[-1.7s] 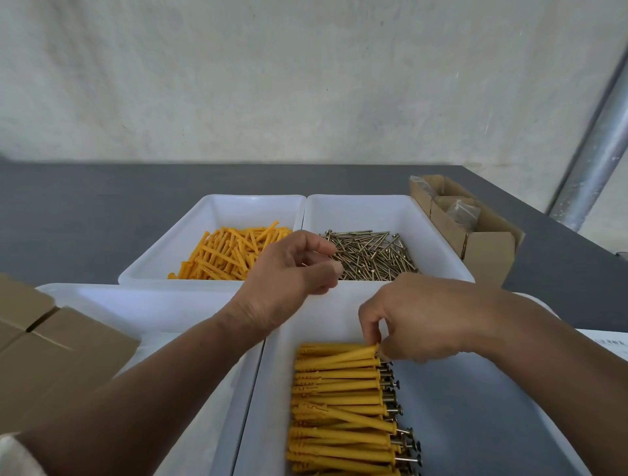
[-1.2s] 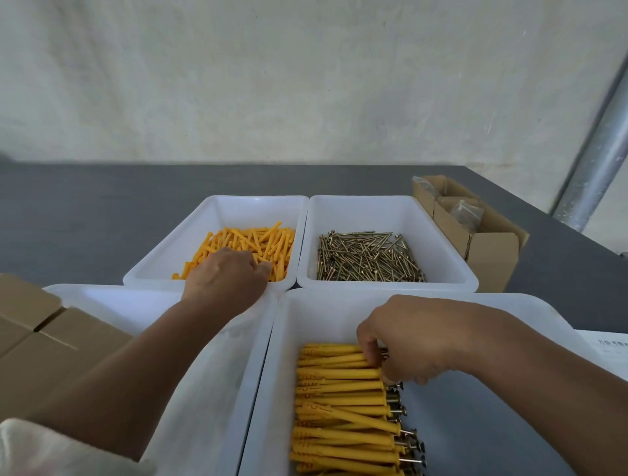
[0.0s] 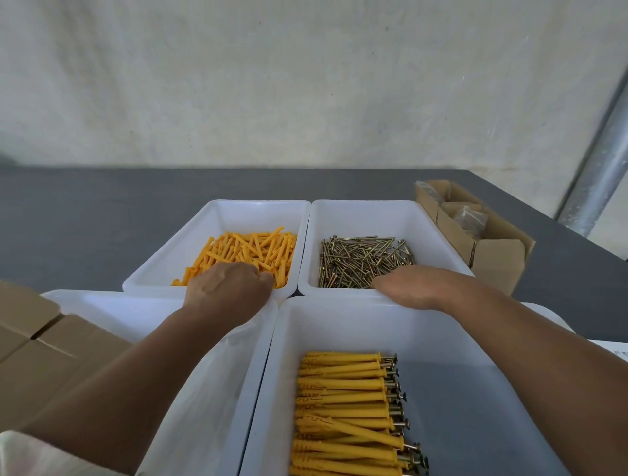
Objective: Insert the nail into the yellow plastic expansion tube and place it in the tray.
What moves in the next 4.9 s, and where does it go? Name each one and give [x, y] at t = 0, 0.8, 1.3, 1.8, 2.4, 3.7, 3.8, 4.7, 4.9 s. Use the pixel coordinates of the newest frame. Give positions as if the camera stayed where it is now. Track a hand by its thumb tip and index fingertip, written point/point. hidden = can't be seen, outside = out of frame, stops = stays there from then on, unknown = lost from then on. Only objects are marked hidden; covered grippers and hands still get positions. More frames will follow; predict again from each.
yellow expansion tube: hidden [260, 264] [278, 243] [344, 307] [344, 316] [347, 325] [347, 323] stops
metal nail: hidden hidden hidden hidden [362, 247] [378, 239] [377, 238] [356, 272] [356, 273]
left hand: [260, 265]/[250, 292] [275, 266]/[262, 254] [280, 222]/[271, 222] [351, 277]/[352, 264] [352, 284]/[354, 272] [361, 297]/[363, 287] [362, 295]/[360, 280] [362, 291]/[348, 258] [362, 291]/[348, 257]
right hand: [375, 279]/[385, 298] [374, 277]/[389, 296] [375, 278]/[392, 294] [375, 278]/[388, 286] [382, 251]/[383, 246] [357, 266]/[363, 203] [357, 267]/[355, 234] [353, 267]/[335, 275] [351, 268]/[339, 285]

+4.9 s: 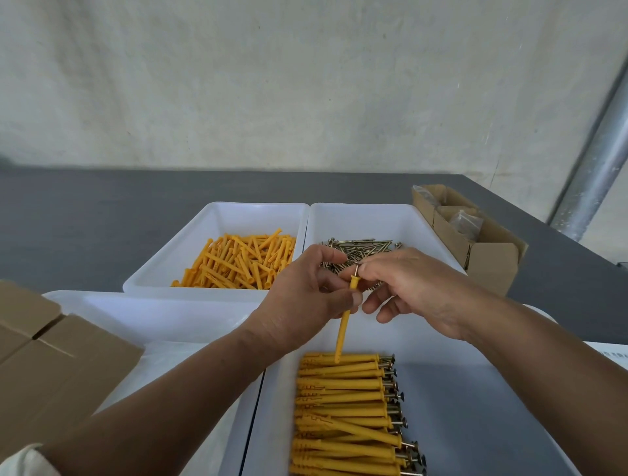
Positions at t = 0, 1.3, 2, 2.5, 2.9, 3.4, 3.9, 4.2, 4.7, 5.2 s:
yellow expansion tube: [344, 320] [340, 365] [339, 361] hidden hidden hidden hidden hidden hidden hidden
yellow expansion tube: hidden hidden hidden hidden hidden hidden hidden [305, 253] [322, 277] [306, 256]
metal nail: hidden hidden hidden hidden hidden hidden hidden hidden [376, 281] [369, 262]
left hand: [361, 292]/[347, 259] [354, 292]/[352, 272] [252, 259]/[256, 265] [269, 268]/[250, 296] [262, 266]/[244, 293] [275, 259]/[251, 286] [273, 234]/[262, 265] [309, 217]/[315, 273] [331, 265]/[346, 275] [308, 246]/[316, 249]
right hand: [351, 270]/[338, 286] [368, 350]/[368, 343] [370, 271]/[387, 296] [381, 289]/[385, 302] [381, 291]/[389, 304] [378, 284]/[383, 297] [358, 279]/[377, 304] [362, 279]/[391, 293] [380, 272]/[371, 274] [402, 255]/[392, 258]

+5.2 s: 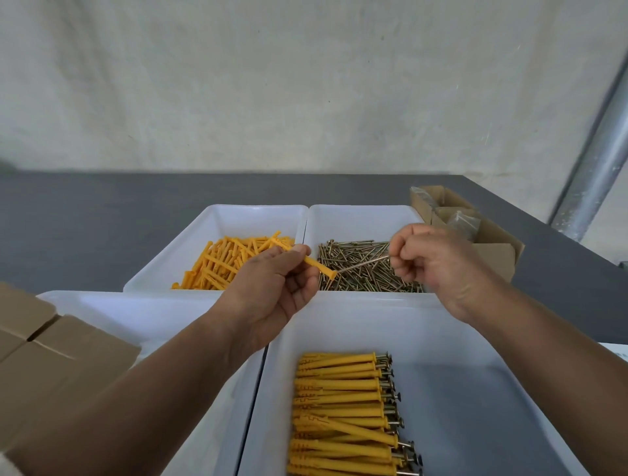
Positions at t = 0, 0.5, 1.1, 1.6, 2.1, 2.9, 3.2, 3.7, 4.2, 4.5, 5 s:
yellow expansion tube: [304, 258] [301, 261] [307, 255] [333, 276] [343, 390] [338, 385] hidden hidden hidden hidden hidden
metal nail: [366, 263] [366, 261] [360, 263] [371, 297] hidden hidden hidden hidden hidden hidden hidden
metal nail: hidden hidden hidden hidden hidden hidden hidden hidden hidden [379, 270] [360, 261]
left hand: [305, 248]/[313, 251] [303, 252]/[308, 255] [312, 250]/[318, 254] [320, 244]/[322, 257] [269, 260]/[249, 290] [279, 272]/[244, 306] [276, 272]/[242, 305] [273, 272]/[243, 303] [254, 280]/[267, 286] [264, 287]/[274, 284] [284, 245]/[293, 242]
right hand: [399, 256]/[388, 260] [398, 253]/[388, 256] [380, 269]/[363, 260] [369, 301]/[356, 301] [393, 384]/[376, 384] [369, 266]/[395, 290] [358, 272]/[374, 283] [359, 282]/[363, 304] [376, 280]/[372, 285] [386, 266]/[372, 262] [379, 254]/[376, 251]

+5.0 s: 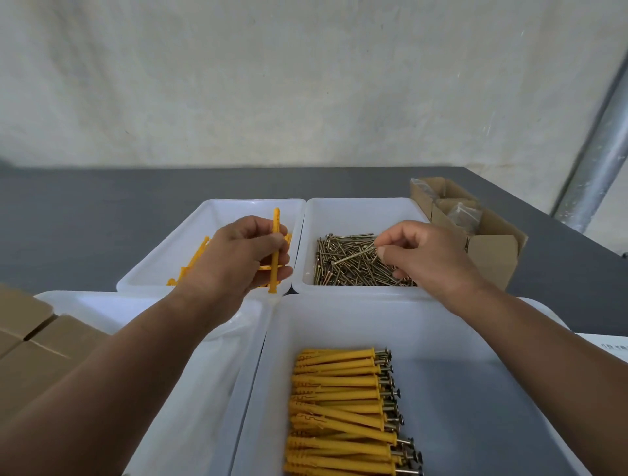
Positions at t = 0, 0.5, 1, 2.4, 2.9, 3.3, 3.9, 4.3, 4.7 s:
yellow expansion tube: [275, 250] [314, 291] [309, 280] [298, 255] [324, 320] [337, 367] hidden hidden hidden
metal nail: [357, 254] [340, 269] [342, 253] [329, 304] [375, 337] hidden hidden hidden hidden
left hand: [278, 239]/[288, 236] [328, 275]/[331, 274] [320, 265]/[326, 267] [300, 240]/[305, 244] [292, 236]/[293, 241] [261, 257]/[257, 267] [273, 266]/[243, 301] stops
right hand: [377, 247]/[374, 245] [349, 244]/[358, 239] [339, 246]/[333, 259] [315, 294]/[312, 297] [357, 337]/[361, 341] [371, 359]/[378, 366] [366, 257]/[389, 289] [359, 269]/[376, 277] [365, 276]/[375, 295]

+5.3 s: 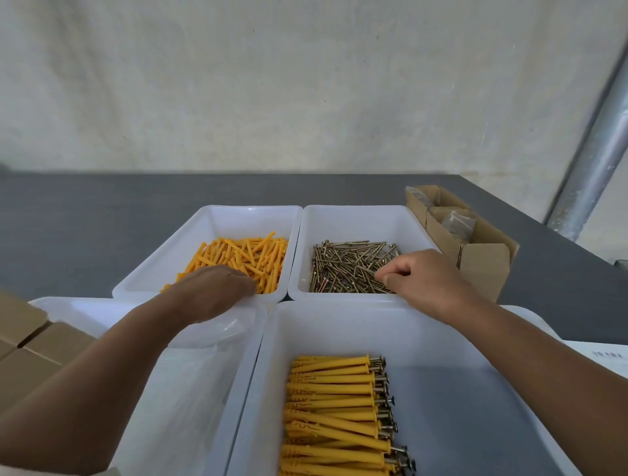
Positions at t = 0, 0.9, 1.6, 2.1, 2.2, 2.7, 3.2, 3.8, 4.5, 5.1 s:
yellow expansion tube: hidden [267, 254] [274, 255] [305, 266] [307, 268] [314, 321] [329, 403] hidden hidden hidden
metal nail: [374, 274] [333, 266] [329, 285] [341, 289] [343, 291] hidden hidden hidden hidden hidden
left hand: [248, 283]/[237, 302] [252, 236]/[260, 235] [257, 240]/[268, 240] [284, 247]/[289, 250] [286, 249]/[291, 252] [282, 246]/[284, 254] [265, 268]/[248, 288] [275, 273]/[244, 309] [277, 276]/[251, 307] [276, 274]/[240, 310]
right hand: [383, 272]/[370, 276] [346, 277]/[338, 272] [339, 291]/[331, 291] [336, 288]/[327, 276] [336, 290]/[325, 280] [348, 330]/[343, 331] [366, 399]/[363, 397] [358, 275]/[367, 287] [378, 285]/[386, 292] [358, 287]/[353, 282]

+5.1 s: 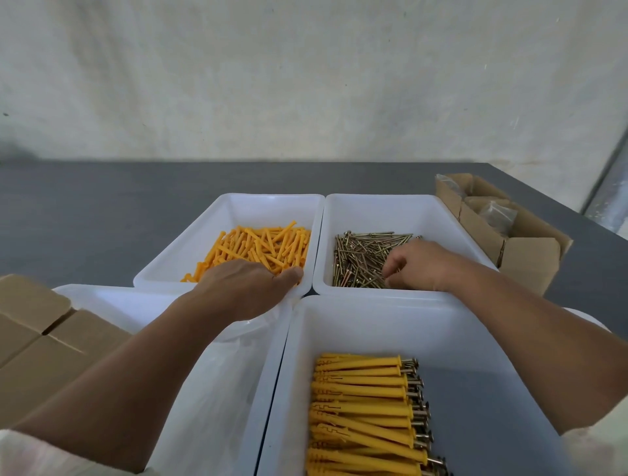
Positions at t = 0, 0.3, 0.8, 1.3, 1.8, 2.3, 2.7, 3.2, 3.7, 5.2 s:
yellow expansion tube: hidden hidden hidden [287, 237] [328, 255] [335, 276] [341, 290] [349, 302] [349, 337] hidden
metal nail: hidden [381, 276] [398, 244] [399, 242] [367, 255] [371, 279] [374, 289] [384, 298] [398, 330] hidden
left hand: [300, 266]/[261, 303] [286, 265]/[255, 291] [269, 265]/[260, 290] [290, 239]/[308, 229] [342, 258]/[357, 248] [349, 276]/[364, 262] [357, 292]/[363, 257] [350, 303]/[368, 258] [321, 270]/[337, 246] [274, 274]/[256, 294]
right hand: [385, 282]/[379, 276] [378, 283]/[376, 275] [391, 228]/[380, 233] [395, 253]/[376, 246] [388, 263]/[366, 265] [385, 274]/[363, 276] [376, 282]/[358, 270] [355, 301]/[343, 284] [384, 325]/[388, 335] [366, 277]/[371, 292]

